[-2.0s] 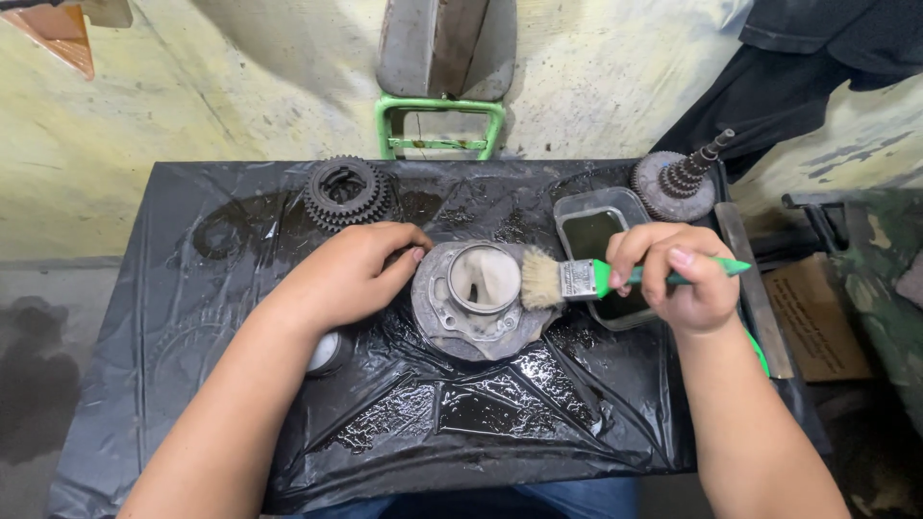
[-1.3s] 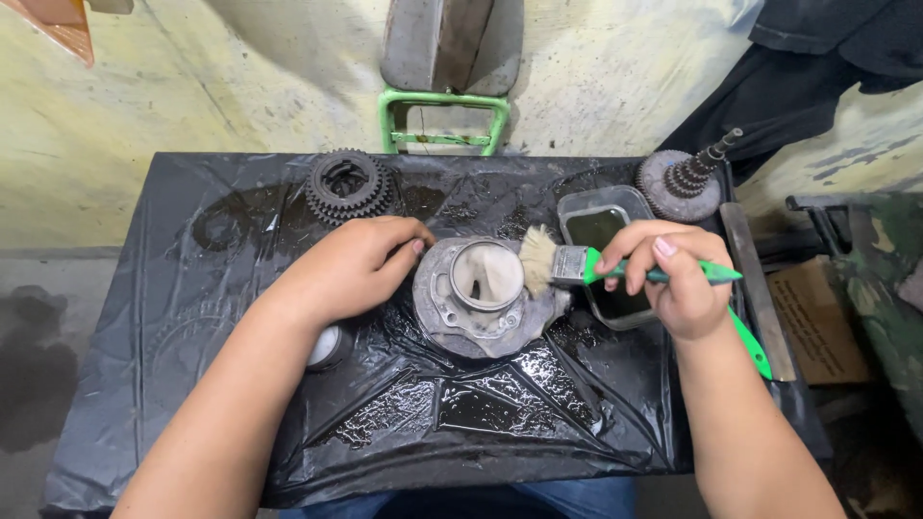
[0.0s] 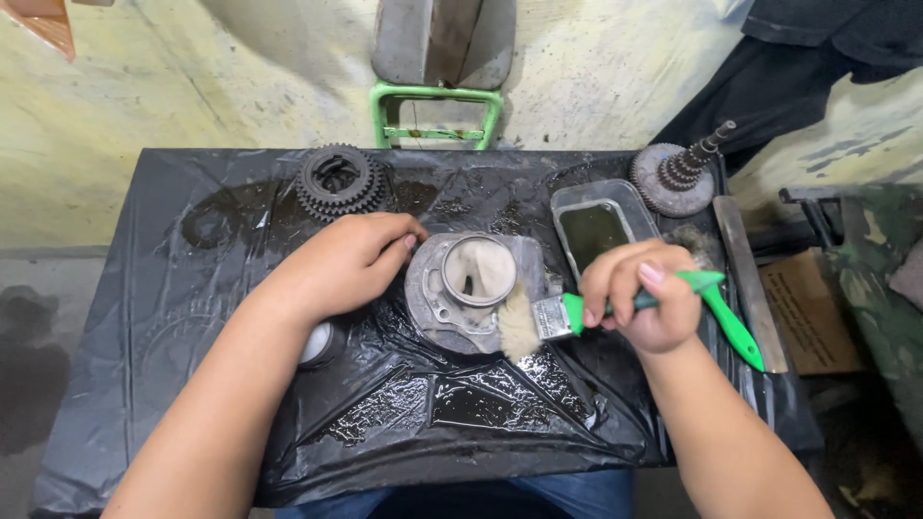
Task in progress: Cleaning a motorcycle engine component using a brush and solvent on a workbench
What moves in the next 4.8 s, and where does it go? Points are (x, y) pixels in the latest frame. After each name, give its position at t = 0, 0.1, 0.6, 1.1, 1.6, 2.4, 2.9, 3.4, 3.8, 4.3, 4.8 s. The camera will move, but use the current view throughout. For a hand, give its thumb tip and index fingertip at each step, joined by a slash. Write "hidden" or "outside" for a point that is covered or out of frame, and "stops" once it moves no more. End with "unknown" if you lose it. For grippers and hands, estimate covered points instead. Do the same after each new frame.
green-handled paintbrush with pale bristles: (603, 307) (602, 288) (611, 278) (600, 314) (595, 328) (608, 263) (602, 255) (606, 278) (595, 281) (602, 295) (591, 326)
right hand: (643, 268)/(622, 327) (646, 249)/(623, 303) (655, 245)/(618, 300) (646, 300)/(611, 347) (645, 306)/(607, 357) (653, 204)/(624, 255) (580, 231)/(580, 248) (590, 243)/(575, 272) (577, 251)/(569, 271) (585, 256)/(574, 287) (572, 292)/(558, 324)

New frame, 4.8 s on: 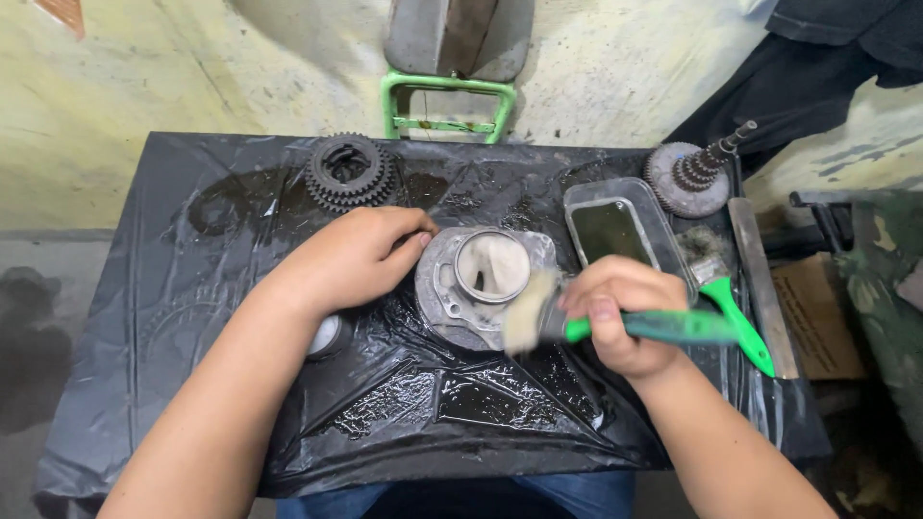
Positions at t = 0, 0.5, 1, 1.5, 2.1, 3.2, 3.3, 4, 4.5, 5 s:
green-handled paintbrush with pale bristles: (606, 327) (610, 313) (615, 282) (613, 272) (607, 297) (585, 366) (596, 322) (601, 332) (626, 264) (620, 289)
right hand: (589, 292)/(571, 323) (595, 273)/(576, 316) (603, 237)/(584, 280) (600, 235)/(585, 266) (595, 257)/(577, 307) (555, 341)/(555, 363) (582, 278)/(566, 321) (580, 299)/(570, 335) (611, 217)/(591, 264) (601, 249)/(586, 297)

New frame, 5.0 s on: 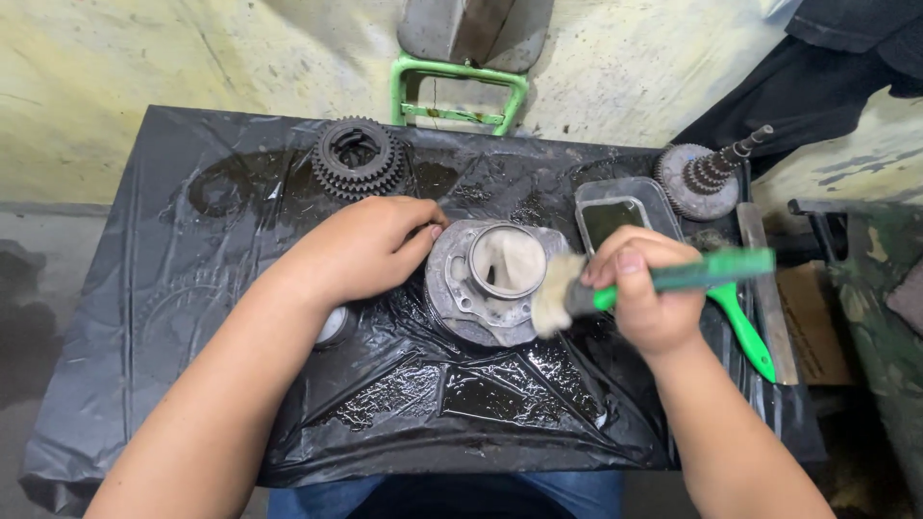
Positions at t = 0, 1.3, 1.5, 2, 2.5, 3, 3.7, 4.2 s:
green-handled paintbrush with pale bristles: (636, 288) (639, 270) (634, 263) (637, 284) (610, 311) (608, 305) (626, 272) (603, 227)
right hand: (620, 247)/(599, 295) (626, 223)/(599, 270) (620, 219)/(600, 259) (629, 248)/(594, 291) (593, 267)/(570, 307) (589, 267)/(581, 294) (605, 239)/(585, 286) (576, 188)/(566, 238)

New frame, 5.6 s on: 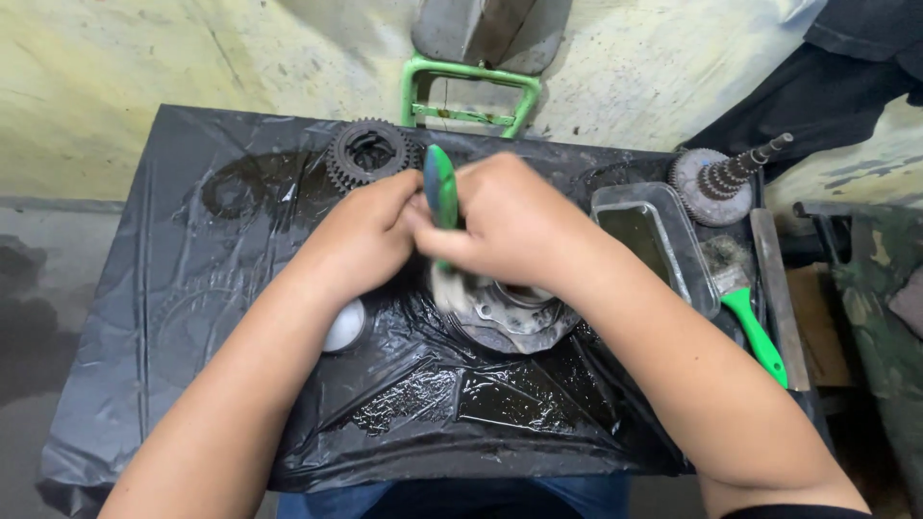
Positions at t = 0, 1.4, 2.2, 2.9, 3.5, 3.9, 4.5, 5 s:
green-handled paintbrush with pale bristles: (444, 234) (424, 336) (539, 402) (630, 353) (651, 297) (648, 310) (641, 250) (604, 193)
left hand: (416, 208)/(434, 199) (415, 208)/(440, 206) (421, 216)/(444, 210) (418, 212)/(441, 210) (419, 214)/(439, 211) stops
right hand: (409, 235)/(448, 242) (415, 350)/(432, 338) (493, 386)/(551, 381) (604, 321)/(614, 344) (639, 259)/(615, 300) (620, 275)/(604, 311) (615, 207)/(603, 254) (590, 158)/(597, 211)

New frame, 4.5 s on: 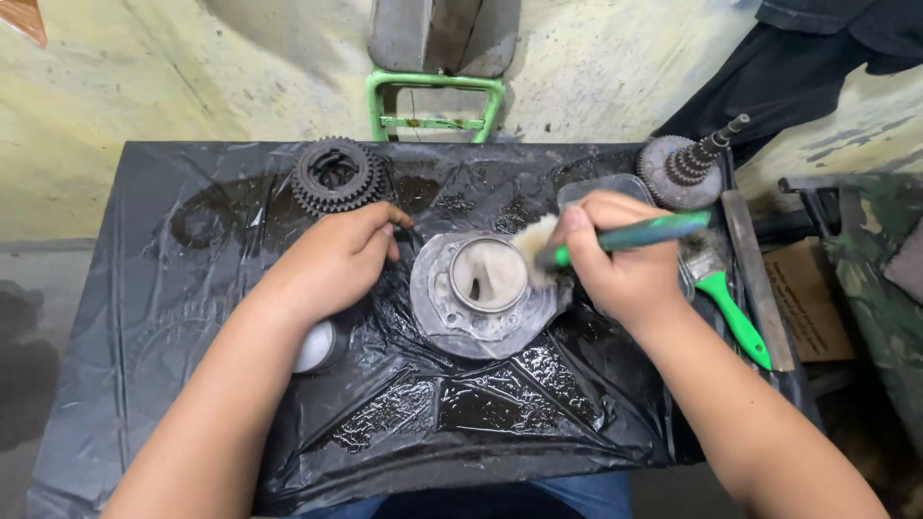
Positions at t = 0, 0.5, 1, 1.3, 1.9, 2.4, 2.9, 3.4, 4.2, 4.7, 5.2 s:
green-handled paintbrush with pale bristles: (596, 245) (556, 191) (429, 215) (405, 260) (400, 283) (426, 359) (468, 421) (502, 425) (588, 370) (596, 318) (597, 346)
right hand: (565, 204)/(560, 251) (538, 158)/(551, 210) (388, 211)/(420, 232) (355, 279)/(384, 282) (362, 299)/(401, 299) (390, 380)/(437, 362) (405, 435)/(462, 397) (449, 439)/(470, 395) (560, 352)/(568, 353) (576, 286)/(571, 313) (562, 307)/(580, 348)

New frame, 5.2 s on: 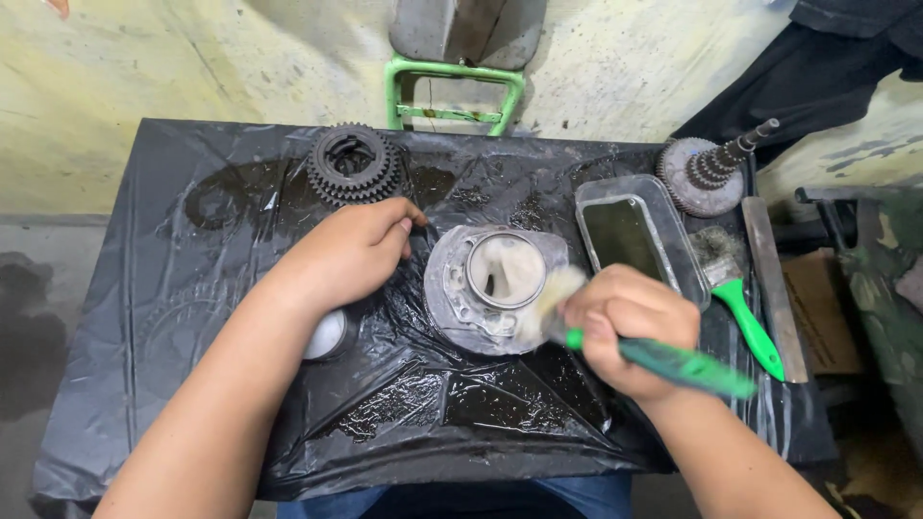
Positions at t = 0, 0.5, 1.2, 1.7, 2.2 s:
green-handled paintbrush with pale bristles: (613, 347) (627, 311) (619, 333) (636, 293) (629, 323)
right hand: (580, 307)/(595, 349) (607, 271)/(582, 313) (589, 304)/(571, 336) (622, 253)/(599, 284) (608, 296)/(582, 312)

